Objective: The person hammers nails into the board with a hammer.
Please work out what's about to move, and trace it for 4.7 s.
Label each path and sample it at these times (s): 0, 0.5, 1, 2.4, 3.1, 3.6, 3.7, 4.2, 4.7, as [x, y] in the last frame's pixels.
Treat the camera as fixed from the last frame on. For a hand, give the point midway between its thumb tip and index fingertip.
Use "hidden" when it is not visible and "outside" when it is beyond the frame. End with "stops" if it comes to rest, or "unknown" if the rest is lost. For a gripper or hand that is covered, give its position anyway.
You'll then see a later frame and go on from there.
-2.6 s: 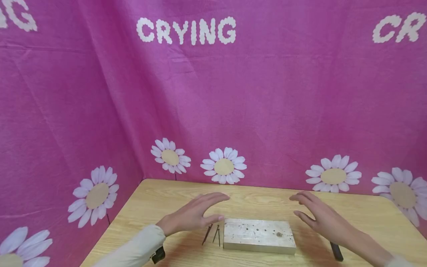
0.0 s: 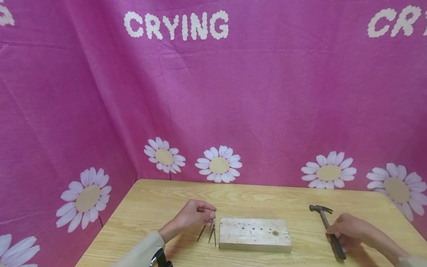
claw hammer with black handle: hidden [321, 223] hidden [275, 225] [272, 217] [271, 221] [271, 214] [266, 215] [270, 221]
dark metal nail: [212, 220] [232, 219] [243, 223] stops
left hand: [218, 209] [235, 208] [245, 212] [247, 215] [246, 217] stops

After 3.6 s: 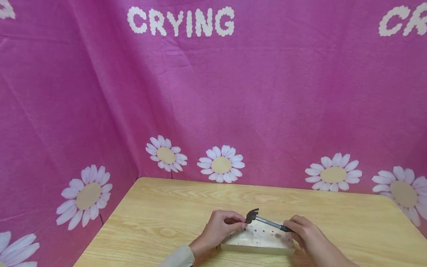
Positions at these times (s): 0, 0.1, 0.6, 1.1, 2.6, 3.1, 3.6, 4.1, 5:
claw hammer with black handle: [278, 226] [279, 219] [275, 221] [276, 225] [284, 225] [288, 224] [289, 225] [293, 224] [294, 221]
dark metal nail: hidden hidden hidden hidden hidden hidden hidden [204, 232] [215, 218]
left hand: [249, 220] [249, 220] [248, 220] [248, 221] [220, 215] [212, 217] [210, 224] [209, 223] [219, 213]
right hand: [281, 222] [283, 218] [281, 220] [282, 230] [290, 228] [293, 224] [294, 226] [297, 224] [299, 221]

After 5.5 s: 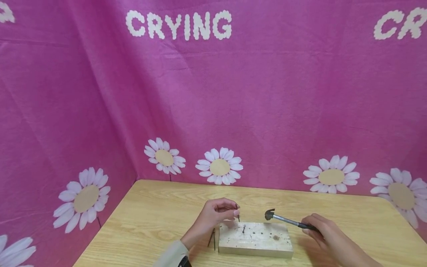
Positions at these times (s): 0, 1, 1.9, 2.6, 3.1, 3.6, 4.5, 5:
claw hammer with black handle: [294, 222] [296, 222] [293, 219] [287, 219] [286, 215] [284, 224] [288, 216] [291, 217]
dark metal nail: [238, 214] [255, 226] stops
left hand: [240, 207] [258, 219] [257, 218] [258, 221] [258, 222] [257, 223] [257, 223] [228, 209]
right hand: [300, 224] [302, 224] [300, 221] [293, 222] [291, 218] [289, 221] [295, 218] [296, 219]

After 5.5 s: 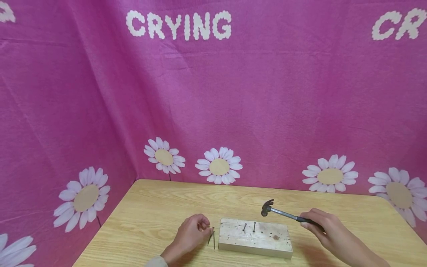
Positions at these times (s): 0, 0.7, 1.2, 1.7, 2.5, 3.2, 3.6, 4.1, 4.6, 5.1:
claw hammer with black handle: [292, 217] [294, 221] [295, 221] [296, 220] [297, 213] [296, 215] [297, 216] [296, 221] [293, 227] [292, 228]
dark metal nail: [210, 237] [207, 234] [218, 221] [230, 216] [257, 218] [264, 226] [263, 227] stops
left hand: [214, 224] [210, 231] [222, 215] [232, 208] [258, 212] [267, 220] [265, 220] stops

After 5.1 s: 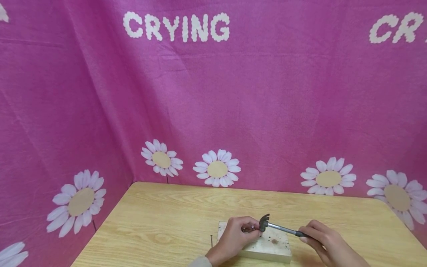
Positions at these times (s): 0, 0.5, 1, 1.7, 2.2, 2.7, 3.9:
claw hammer with black handle: [291, 231] [292, 229] [293, 226] [299, 225] stops
dark metal nail: [211, 241] [211, 241] [211, 241] [211, 241] [211, 241] [211, 241] [213, 232]
left hand: [263, 227] [263, 226] [263, 226] [233, 210] [215, 217] [214, 231] [218, 221]
right hand: [297, 229] [297, 228] [300, 227] [303, 224] [307, 226] [304, 226] [306, 232]

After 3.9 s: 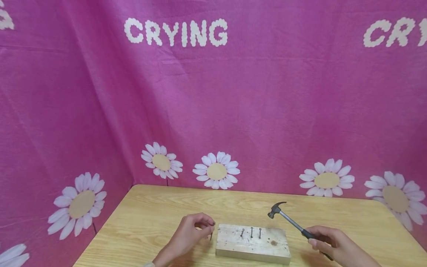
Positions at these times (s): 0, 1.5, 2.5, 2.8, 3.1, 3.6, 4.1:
dark metal nail: [212, 233] [270, 228] [270, 234] stops
left hand: [218, 222] [271, 220] [272, 225] stops

